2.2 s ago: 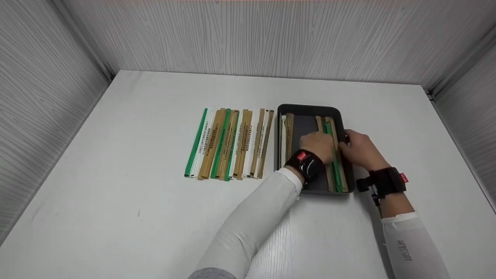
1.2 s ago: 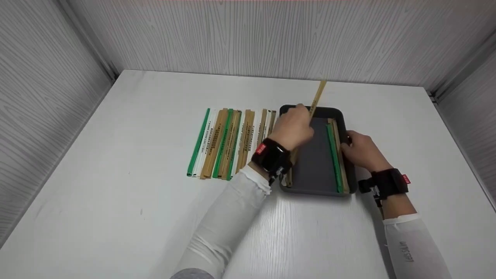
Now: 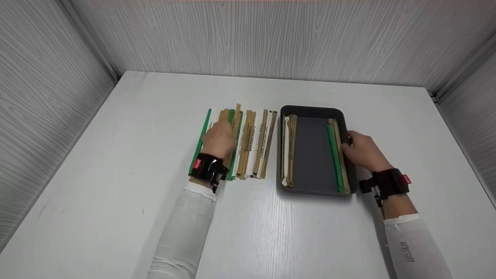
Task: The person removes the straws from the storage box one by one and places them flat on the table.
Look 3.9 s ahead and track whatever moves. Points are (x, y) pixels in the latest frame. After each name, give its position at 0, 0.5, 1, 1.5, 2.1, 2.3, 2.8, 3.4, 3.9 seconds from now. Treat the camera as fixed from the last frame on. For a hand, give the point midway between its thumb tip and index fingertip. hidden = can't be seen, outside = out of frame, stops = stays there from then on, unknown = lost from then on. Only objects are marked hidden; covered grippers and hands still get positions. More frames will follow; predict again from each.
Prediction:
green paper-wrapped straw: (336, 158) (336, 158) (336, 158) (336, 158) (328, 156) (323, 155) (318, 151) (298, 111) (257, 125)
left hand: (228, 137) (227, 142) (255, 123) (324, 153) (326, 156) (322, 157) (318, 155) (291, 116) (254, 123)

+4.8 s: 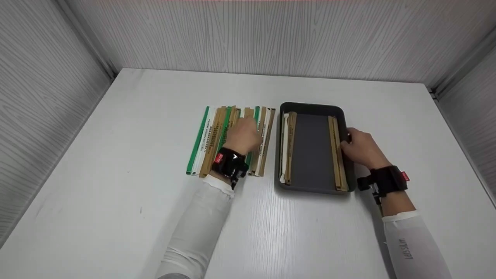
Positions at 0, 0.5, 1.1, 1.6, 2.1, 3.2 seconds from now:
brown paper-wrapped straw: (334, 152) (334, 152) (334, 152) (334, 153) (326, 150) (269, 108)
left hand: (253, 134) (307, 129) (330, 156) (330, 156) (326, 155) (265, 113)

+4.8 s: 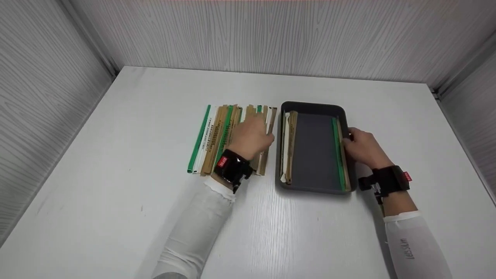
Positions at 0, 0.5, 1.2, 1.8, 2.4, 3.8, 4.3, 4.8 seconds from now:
green paper-wrapped straw: (339, 153) (339, 153) (336, 154) (324, 149) (312, 119) (260, 138) stops
left hand: (264, 130) (323, 148) (334, 158) (327, 150) (306, 121) (264, 141) (295, 126) (334, 159)

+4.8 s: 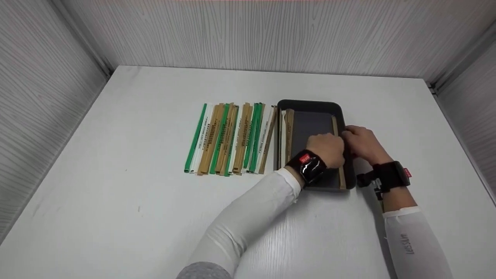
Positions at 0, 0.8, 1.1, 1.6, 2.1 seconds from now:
brown paper-wrapped straw: (339, 152) (323, 148) (317, 144) (318, 124) (271, 114)
left hand: (332, 156) (326, 151) (322, 148) (312, 126) (263, 119)

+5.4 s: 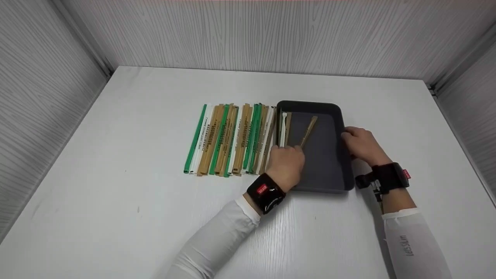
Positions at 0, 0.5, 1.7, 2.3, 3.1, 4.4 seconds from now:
brown paper-wrapped straw: (301, 147) (303, 146) (240, 114) (230, 139) stops
left hand: (290, 159) (292, 156) (233, 120) (223, 142) (231, 142) (308, 139)

